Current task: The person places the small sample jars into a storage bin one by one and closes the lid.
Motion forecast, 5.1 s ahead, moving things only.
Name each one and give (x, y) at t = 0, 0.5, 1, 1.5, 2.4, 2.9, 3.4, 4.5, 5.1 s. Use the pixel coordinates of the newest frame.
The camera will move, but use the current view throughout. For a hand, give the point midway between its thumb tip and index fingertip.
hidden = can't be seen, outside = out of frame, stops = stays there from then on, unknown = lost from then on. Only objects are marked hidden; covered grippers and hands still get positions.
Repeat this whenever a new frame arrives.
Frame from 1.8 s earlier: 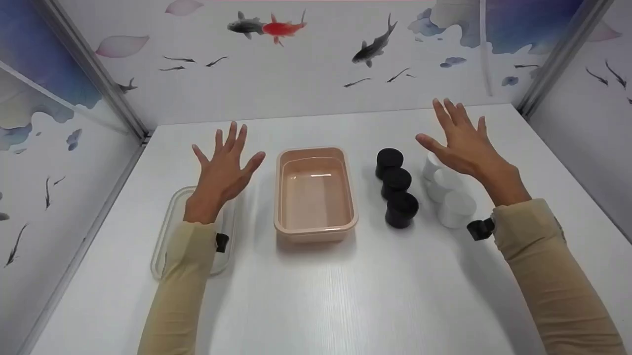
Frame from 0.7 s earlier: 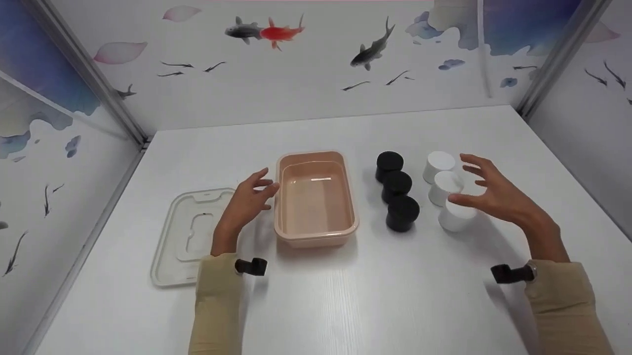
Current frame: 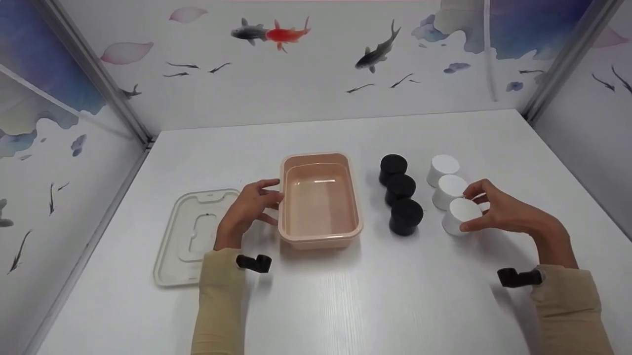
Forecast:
small white jar: (461, 217) (462, 215) (457, 207) (437, 196) (390, 170) (356, 159) (337, 153) (308, 159) (300, 165)
right hand: (466, 211) (467, 212) (461, 201) (439, 193) (390, 168) (358, 157) (340, 150) (312, 158) (306, 163)

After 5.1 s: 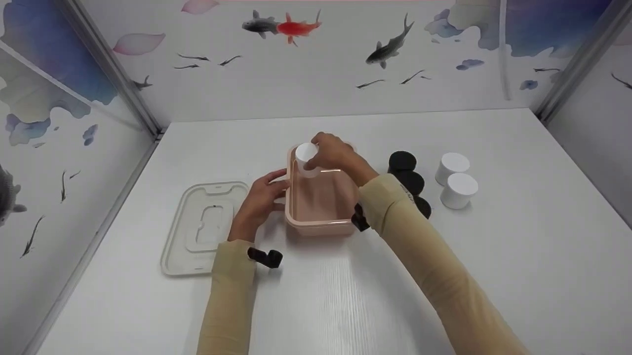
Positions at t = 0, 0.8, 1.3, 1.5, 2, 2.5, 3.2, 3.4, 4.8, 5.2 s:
right hand: (314, 157) (312, 166) (309, 164) (311, 168) (313, 170) (316, 156) (326, 142) (331, 145) (427, 161) (460, 159)

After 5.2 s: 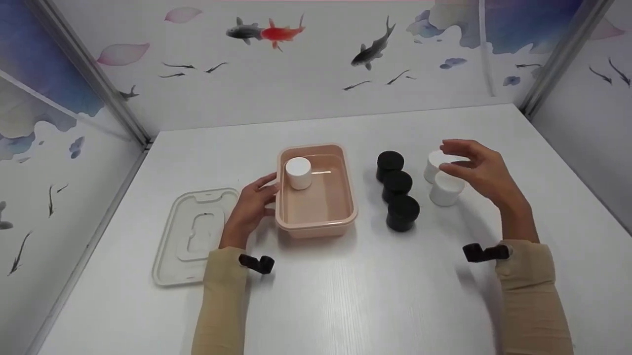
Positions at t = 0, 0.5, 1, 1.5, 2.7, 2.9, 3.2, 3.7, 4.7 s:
small white jar: (446, 188) (446, 188) (447, 187) (446, 187) (439, 164) (433, 160) (419, 158) (399, 165) (358, 168)
right hand: (445, 157) (458, 167) (456, 184) (453, 187) (445, 164) (441, 161) (427, 159) (404, 163) (362, 169)

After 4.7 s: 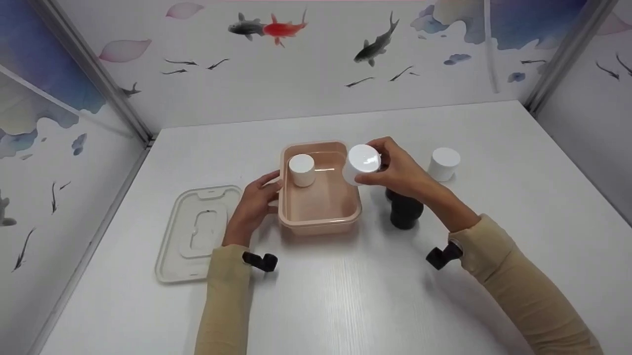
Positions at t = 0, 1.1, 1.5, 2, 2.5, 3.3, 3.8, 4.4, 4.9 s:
small white jar: (361, 165) (321, 161) (309, 162) (301, 168) (299, 176) (303, 185) (301, 190) stops
right hand: (365, 166) (325, 161) (312, 162) (305, 167) (304, 177) (307, 184) (310, 194) (307, 176) (322, 164)

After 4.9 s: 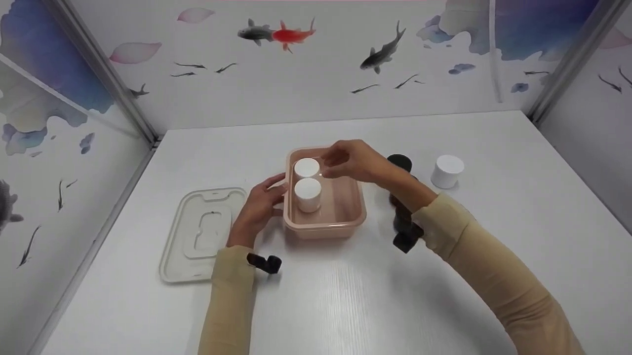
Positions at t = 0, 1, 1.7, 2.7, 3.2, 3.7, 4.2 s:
right hand: (327, 168) (385, 146) (419, 139) (456, 144) (454, 157) (449, 165) (445, 161)

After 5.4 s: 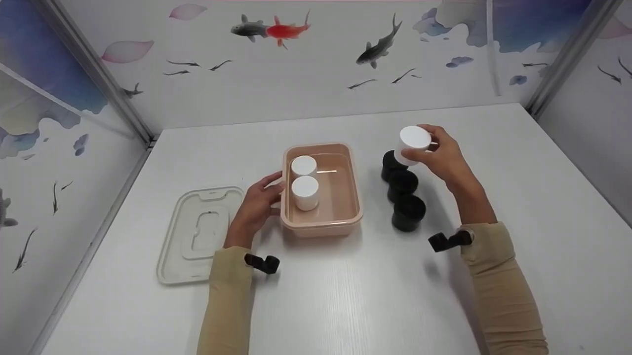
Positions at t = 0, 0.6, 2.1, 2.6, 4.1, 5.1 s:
small white jar: (412, 145) (386, 153) (325, 185) (311, 192) (303, 209) (305, 210)
right hand: (414, 141) (387, 149) (327, 186) (312, 191) (302, 213) (353, 184)

